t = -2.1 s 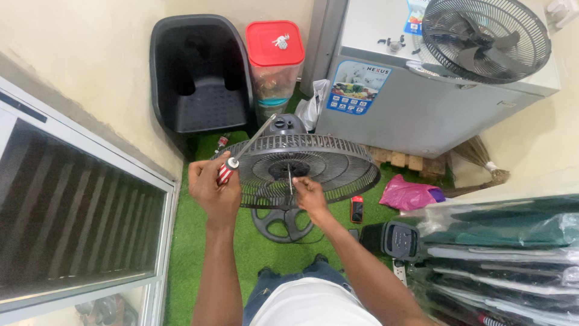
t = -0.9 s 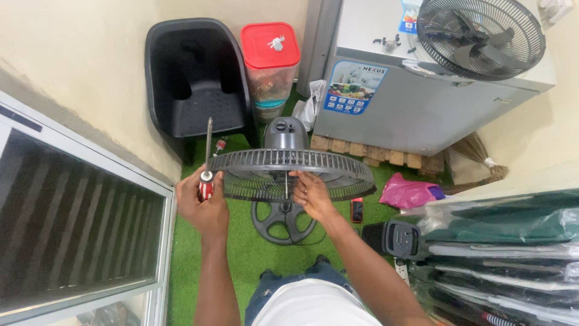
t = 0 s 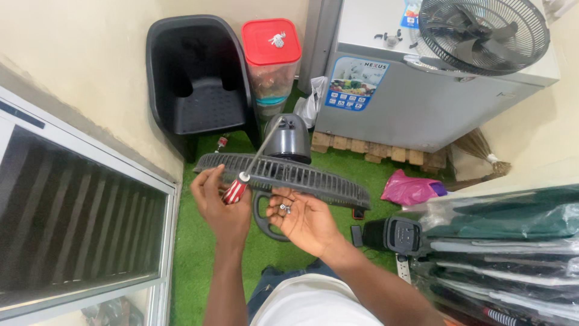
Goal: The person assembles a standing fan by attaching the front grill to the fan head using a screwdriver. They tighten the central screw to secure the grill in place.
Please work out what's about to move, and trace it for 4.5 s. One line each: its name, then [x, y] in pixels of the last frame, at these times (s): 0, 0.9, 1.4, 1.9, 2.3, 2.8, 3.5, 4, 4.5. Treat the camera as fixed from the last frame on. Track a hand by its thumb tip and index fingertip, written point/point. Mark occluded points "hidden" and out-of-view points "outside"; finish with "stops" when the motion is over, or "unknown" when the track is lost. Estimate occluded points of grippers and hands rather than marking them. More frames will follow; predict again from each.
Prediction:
red and white flag-patterned screwdriver: [248, 171] [242, 285] [249, 276] [250, 274] [249, 273] [252, 270] [247, 268] [248, 267] [245, 278]
dark grey rear fan grill: [283, 179] [281, 191] stops
small silver screw: [285, 208] [304, 229] [317, 234] [314, 234] [311, 232] [309, 225] [305, 225] [304, 225] [291, 249]
left hand: [244, 186]/[224, 166] [242, 306]/[234, 289] [242, 294]/[236, 272] [245, 292]/[237, 270] [243, 290]/[234, 267] [247, 290]/[238, 266] [245, 286]/[234, 268] [244, 285]/[235, 266] [246, 299]/[244, 283]
right hand: [296, 191]/[275, 192] [308, 226]/[297, 220] [326, 220]/[313, 228] [322, 220]/[312, 231] [318, 221]/[310, 231] [318, 220]/[309, 231] [310, 226]/[304, 226] [316, 223]/[310, 222] [308, 206]/[309, 214]

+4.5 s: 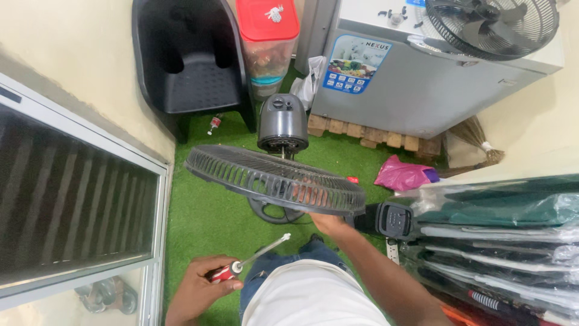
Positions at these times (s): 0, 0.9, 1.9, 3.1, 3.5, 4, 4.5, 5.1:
red and white flag-patterned screwdriver: [240, 265] [259, 206] [263, 173] [268, 168] [264, 203] [265, 204] [268, 201] [270, 199]
dark grey rear fan grill: [276, 179] [284, 159] [281, 160] [282, 153] stops
small silver screw: [287, 236] [289, 174] [285, 128] [296, 117] [282, 158] [279, 153] [282, 149] [282, 147]
left hand: [241, 286]/[238, 270] [266, 225]/[262, 207] [273, 196]/[267, 176] [277, 187]/[270, 167] [271, 221]/[266, 206] [268, 220]/[268, 218] [270, 217]/[271, 212] [272, 215]/[273, 210]
right hand: [305, 192]/[305, 201] [295, 135]/[288, 149] [309, 170]/[306, 161] [289, 160]/[285, 167] [290, 161]/[285, 164] [292, 160]/[286, 162] [292, 165]/[286, 170] [291, 164]/[286, 173]

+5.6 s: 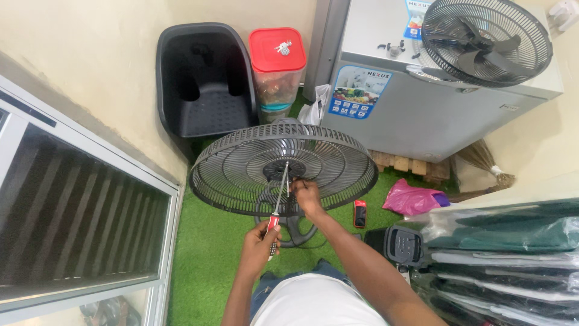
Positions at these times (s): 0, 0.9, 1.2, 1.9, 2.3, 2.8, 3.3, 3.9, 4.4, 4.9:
left hand: [278, 228]/[281, 223] [277, 227]/[281, 223] [276, 224]/[282, 224] [276, 220]/[289, 217] [279, 222]/[286, 220] [280, 223]/[284, 216] [278, 225]/[286, 215] [277, 222]/[279, 209] [286, 217]/[289, 219] [284, 216]/[278, 210]

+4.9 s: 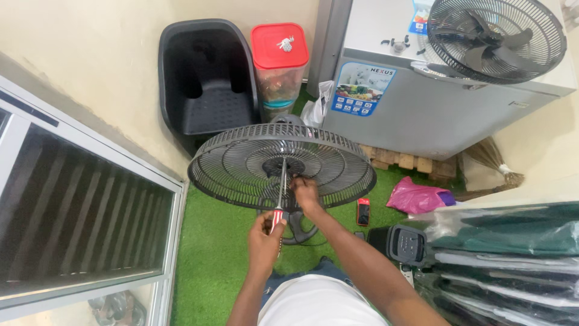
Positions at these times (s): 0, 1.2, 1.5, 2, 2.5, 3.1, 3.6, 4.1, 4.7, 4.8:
red and white flag-patterned screwdriver: [279, 208] [278, 208] [272, 206] [276, 207] [277, 207] [276, 209] [278, 208] [277, 209] [269, 228] [267, 229]
left hand: [283, 218]/[278, 211] [279, 226]/[275, 208] [274, 228]/[260, 202] [276, 231]/[273, 204] [277, 228]/[276, 209] [280, 227]/[272, 212] [278, 225]/[273, 211] [279, 228]/[271, 208] [271, 245]/[264, 228] [268, 247]/[263, 230]

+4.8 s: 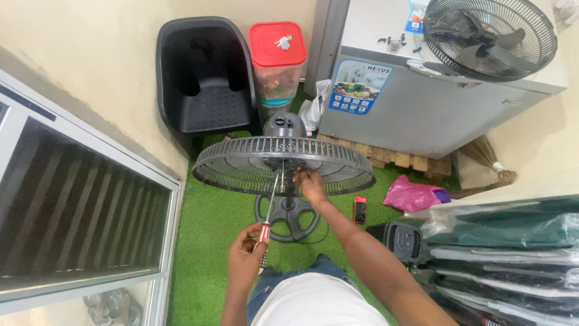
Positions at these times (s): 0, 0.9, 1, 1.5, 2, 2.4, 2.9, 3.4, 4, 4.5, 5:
red and white flag-patterned screwdriver: [267, 223] [269, 226] [274, 226] [295, 235] [298, 239] [296, 237] [295, 237] [294, 235] [292, 230] [291, 214] [293, 212]
small silver screw: hidden hidden [305, 188] [329, 193] [333, 195] [329, 191] [326, 190] [324, 187] [317, 184] [304, 167] [305, 166]
left hand: [268, 240]/[263, 223] [268, 244]/[264, 226] [272, 245]/[269, 227] [288, 254]/[288, 234] [291, 260]/[293, 240] [291, 256]/[292, 238] [288, 253]/[290, 238] [286, 248]/[290, 237] [284, 242]/[288, 231] [284, 226]/[287, 217] [287, 224]/[290, 215]
right hand: [301, 170]/[295, 175] [307, 181]/[300, 184] [310, 191]/[305, 189] [342, 191]/[331, 197] [340, 187]/[326, 193] [336, 187]/[322, 192] [333, 186]/[322, 194] [329, 183]/[319, 190] [319, 187]/[315, 183] [340, 199]/[337, 199] [348, 202]/[343, 201]

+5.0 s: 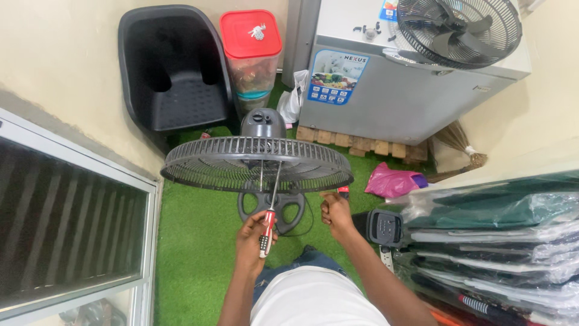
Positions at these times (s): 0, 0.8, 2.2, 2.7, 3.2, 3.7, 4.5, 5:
red and white flag-patterned screwdriver: [271, 210] [275, 209] [280, 205] [283, 203] [280, 202] [282, 201] [283, 201] [287, 208]
left hand: [265, 223]/[268, 213] [266, 223]/[276, 217] [288, 228]/[280, 230] [281, 228]/[288, 228] [296, 228]/[277, 216] [287, 225]/[287, 223] [283, 221]/[290, 228] [295, 231]/[296, 235]
right hand: [326, 196]/[321, 195] [334, 198]/[330, 200] [284, 201]/[281, 206] [284, 197]/[281, 203] [281, 200]/[278, 201] [283, 194]/[279, 200] [282, 193]/[277, 201] [286, 203]/[282, 210]

